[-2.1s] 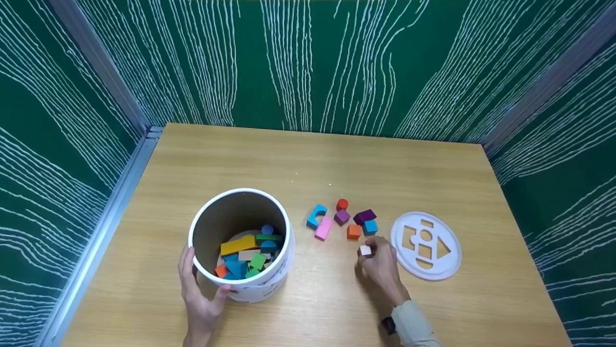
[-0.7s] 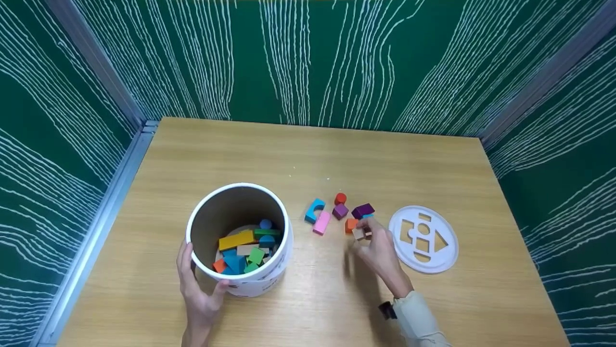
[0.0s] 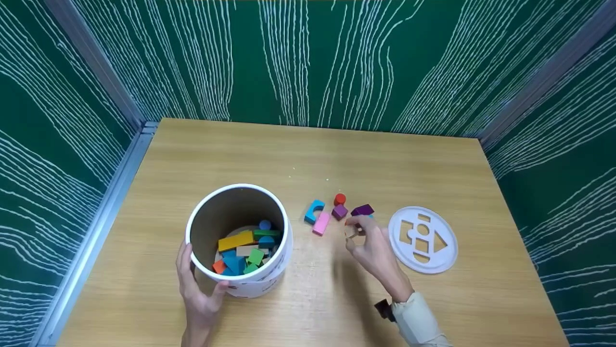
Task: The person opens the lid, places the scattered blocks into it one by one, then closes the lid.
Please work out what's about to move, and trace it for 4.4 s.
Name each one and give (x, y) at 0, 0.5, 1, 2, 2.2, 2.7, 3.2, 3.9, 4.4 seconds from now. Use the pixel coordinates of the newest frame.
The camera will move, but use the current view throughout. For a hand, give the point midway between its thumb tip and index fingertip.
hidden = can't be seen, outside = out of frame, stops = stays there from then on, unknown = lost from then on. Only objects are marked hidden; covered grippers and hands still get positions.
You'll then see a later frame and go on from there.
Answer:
plain wooden cube: (349, 231) (334, 228) (318, 225) (278, 225) (272, 226) (263, 230) hidden hidden hidden
right hand: (359, 230) (343, 227) (324, 225) (285, 226) (279, 228) (271, 230) (268, 236) (266, 233) (284, 221)

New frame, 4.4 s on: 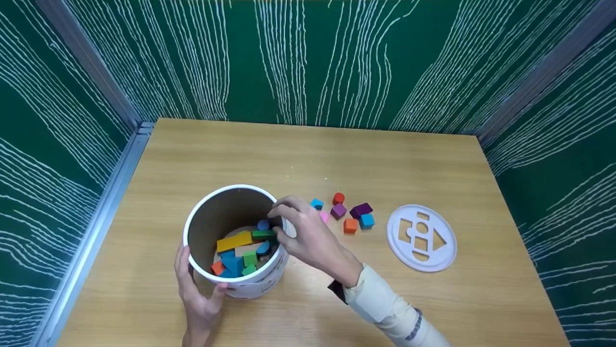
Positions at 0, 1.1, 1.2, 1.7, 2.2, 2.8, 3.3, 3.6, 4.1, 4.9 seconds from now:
pink rectangular block: (323, 218) (323, 218) (323, 218) (323, 218) (319, 225) (319, 224) (322, 228) (322, 231) stops
right hand: (283, 222) (324, 222) (325, 223) (326, 224) (324, 231) (325, 232) (328, 233) (330, 231) (329, 228) (332, 227)

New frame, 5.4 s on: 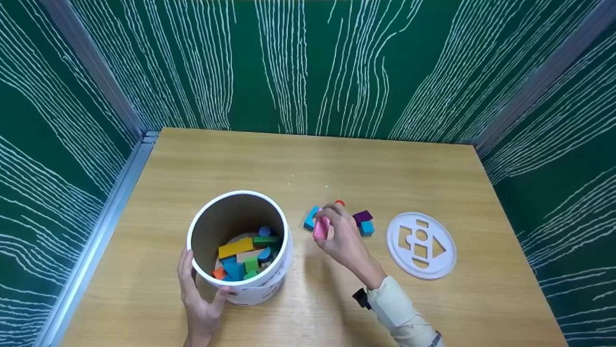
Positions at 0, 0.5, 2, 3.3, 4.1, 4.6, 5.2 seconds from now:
pink rectangular block: (321, 227) (316, 222) (276, 222) (265, 233) (224, 250) stops
right hand: (326, 227) (321, 225) (279, 229) (266, 239) (268, 241) (278, 238) (306, 232)

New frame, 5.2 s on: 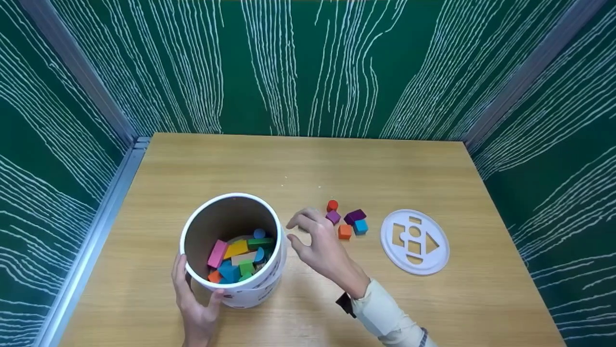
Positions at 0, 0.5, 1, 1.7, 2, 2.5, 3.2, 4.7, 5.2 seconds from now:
right hand: (299, 232) (310, 236) (326, 232) (344, 229) (346, 229) (348, 234) stops

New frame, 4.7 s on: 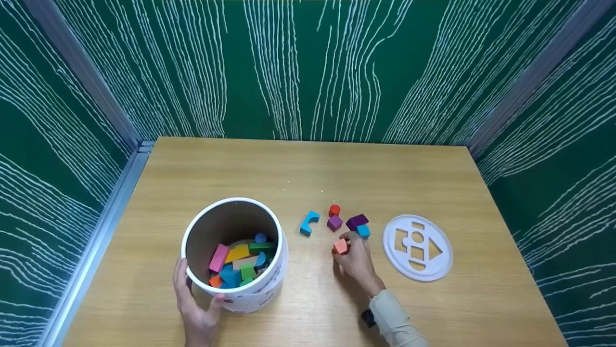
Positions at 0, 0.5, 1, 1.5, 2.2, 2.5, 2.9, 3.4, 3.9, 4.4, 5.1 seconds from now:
orange cube: (340, 247) (340, 245) (339, 244) (339, 241) (339, 236) (338, 234) (333, 230) (319, 225) (305, 225) (289, 227) (267, 235)
right hand: (350, 244) (349, 243) (347, 240) (347, 239) (348, 236) (346, 232) (339, 228) (325, 225) (309, 225) (293, 226) (271, 236)

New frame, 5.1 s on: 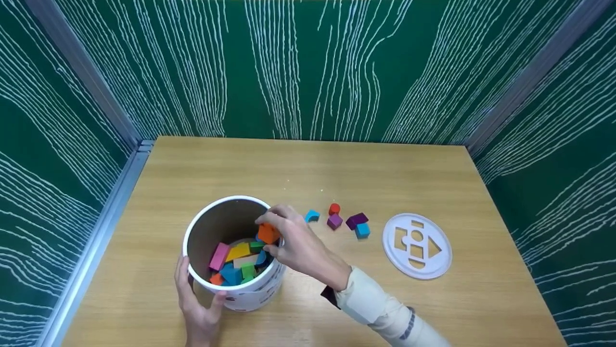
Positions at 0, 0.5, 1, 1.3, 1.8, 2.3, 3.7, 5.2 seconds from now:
orange cube: (269, 233) (257, 248) (227, 261) stops
right hand: (273, 233) (268, 237) (270, 237) (277, 234) (293, 226) (304, 223) (310, 222) (316, 235)

